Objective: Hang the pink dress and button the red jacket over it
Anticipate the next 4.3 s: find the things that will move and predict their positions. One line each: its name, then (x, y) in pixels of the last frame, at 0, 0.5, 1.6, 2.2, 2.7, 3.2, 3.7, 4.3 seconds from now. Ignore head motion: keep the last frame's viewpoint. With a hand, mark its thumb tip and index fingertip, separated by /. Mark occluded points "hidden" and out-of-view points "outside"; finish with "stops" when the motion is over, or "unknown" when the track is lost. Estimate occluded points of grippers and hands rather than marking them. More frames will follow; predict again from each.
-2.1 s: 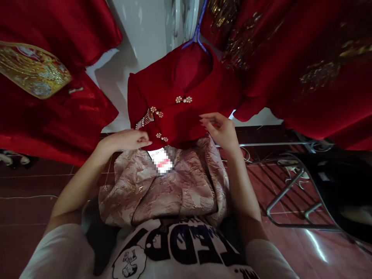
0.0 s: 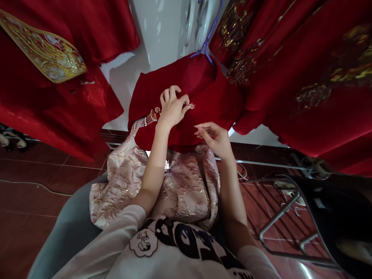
left hand: (190, 106)/(186, 105) (188, 103)/(190, 104) (161, 119)/(161, 115) (160, 116)/(159, 114) (160, 115)/(162, 115) (160, 120)/(163, 119) stops
right hand: (198, 130)/(195, 129) (202, 129)/(197, 128) (197, 132)/(194, 131) (196, 133)/(192, 131) (165, 144)/(162, 138) (164, 141)/(162, 142) (162, 143)/(160, 139) (163, 138)/(159, 139)

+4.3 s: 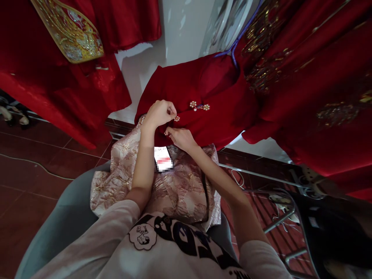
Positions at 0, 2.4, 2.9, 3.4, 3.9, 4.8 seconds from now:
red jacket with flower buttons: (198, 105) (212, 85) (214, 80) (214, 93) (198, 114) (175, 118)
pink brocade dress: (167, 184) (172, 170) stops
purple wire hanger: (232, 51) (225, 56) (227, 56) (226, 57) (228, 53) (228, 54)
left hand: (171, 115)/(175, 116) (186, 95)/(180, 63) (175, 91)/(174, 60) (167, 92)/(168, 66) (151, 106)/(147, 104) (161, 75)/(162, 81)
right hand: (171, 134)/(166, 134) (227, 105)/(229, 104) (233, 104)/(241, 99) (239, 111)/(243, 110) (252, 108)/(253, 104) (263, 113)/(256, 103)

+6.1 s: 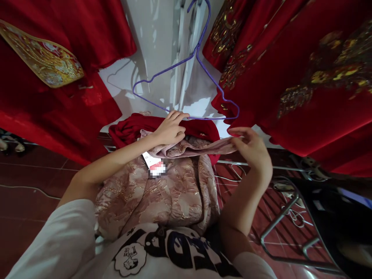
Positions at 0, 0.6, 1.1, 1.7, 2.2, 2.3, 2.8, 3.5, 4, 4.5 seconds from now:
red jacket with flower buttons: (151, 126) (151, 126) (151, 126) (151, 126) (151, 126) (151, 126) (151, 126) (151, 126) (124, 135) (120, 133)
pink brocade dress: (169, 184) (168, 183) (167, 179) (166, 178) (165, 178) (165, 176) (164, 174) (167, 174) (164, 174) (163, 174)
left hand: (182, 132)/(180, 137) (183, 131)/(180, 139) (181, 131)/(179, 138) (191, 128)/(191, 135) (190, 118)/(189, 126) (174, 108)/(174, 112) (137, 89)/(138, 85) (152, 86)/(150, 77) (131, 128)/(128, 121) (134, 115)/(131, 116)
right hand: (230, 140)/(232, 134) (308, 131)/(295, 139) (310, 100)/(288, 110) (236, 94)/(233, 89) (221, 85)/(217, 89) (222, 83)/(219, 87) (224, 84)/(216, 88) (219, 85)/(212, 90) (217, 87)/(210, 91) (217, 86)/(209, 91)

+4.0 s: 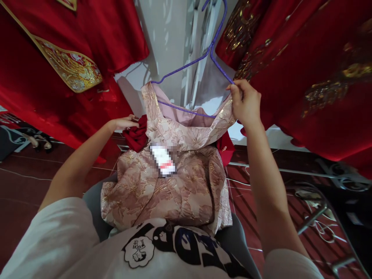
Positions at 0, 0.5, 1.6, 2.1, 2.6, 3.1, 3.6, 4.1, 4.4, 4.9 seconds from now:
red jacket with flower buttons: (137, 134) (134, 133) (169, 92) (174, 95) (182, 93) (189, 97) (190, 102) (192, 102) (193, 101) (190, 105)
pink brocade dress: (177, 172) (175, 172) (171, 180) (176, 178) stops
purple wire hanger: (209, 57) (209, 55) (198, 50) (205, 53) (203, 53) (208, 53) stops
left hand: (143, 128)/(140, 121) (146, 115)/(143, 116) (175, 67)/(175, 75) (182, 76)/(171, 81) (186, 77)/(172, 84) (185, 83)/(181, 87) (192, 83)/(188, 84) (195, 108)/(194, 111) (187, 116)/(187, 111) (187, 108)/(187, 103)
right hand: (232, 85)/(224, 90) (232, 84)/(223, 90) (213, 90)/(211, 91) (225, 66)/(217, 84) (211, 89)/(213, 89) (252, 101)/(260, 97) (201, 86)/(204, 90) (189, 115)/(200, 117) (199, 120)/(207, 121) (190, 113)/(192, 105)

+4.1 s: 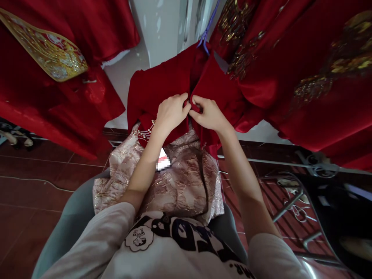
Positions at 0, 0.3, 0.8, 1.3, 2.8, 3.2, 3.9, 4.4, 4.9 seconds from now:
red jacket with flower buttons: (187, 93) (188, 92) (186, 96) (186, 97) (187, 102) stops
left hand: (189, 102)/(188, 104) (181, 110)/(181, 105) (181, 101)/(181, 96) (183, 111)/(186, 106) (188, 111)/(189, 111) (182, 135)/(193, 122) (182, 137)/(179, 145) (159, 115)/(160, 110) (162, 122)/(169, 116)
right hand: (183, 109)/(194, 110) (193, 114)/(201, 115) (185, 106)/(186, 98) (187, 102)/(184, 95) (190, 132)/(202, 112) (199, 129)/(204, 114) (179, 141)/(185, 131) (185, 135)/(190, 127) (182, 127)/(189, 119)

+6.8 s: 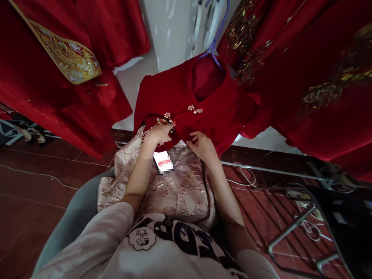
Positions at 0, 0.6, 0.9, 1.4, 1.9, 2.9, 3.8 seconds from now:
left hand: (170, 140)/(173, 133) (167, 132)/(171, 131) (168, 131)/(171, 131) (167, 134)/(171, 133) (167, 131)/(172, 131) (167, 132)/(170, 132) (168, 134)/(167, 131)
right hand: (188, 143)/(188, 137) (187, 146)/(189, 144) (183, 139)/(190, 139) (175, 130)/(181, 131) (177, 132)/(179, 134) (174, 132)/(177, 131) (179, 139)/(179, 136)

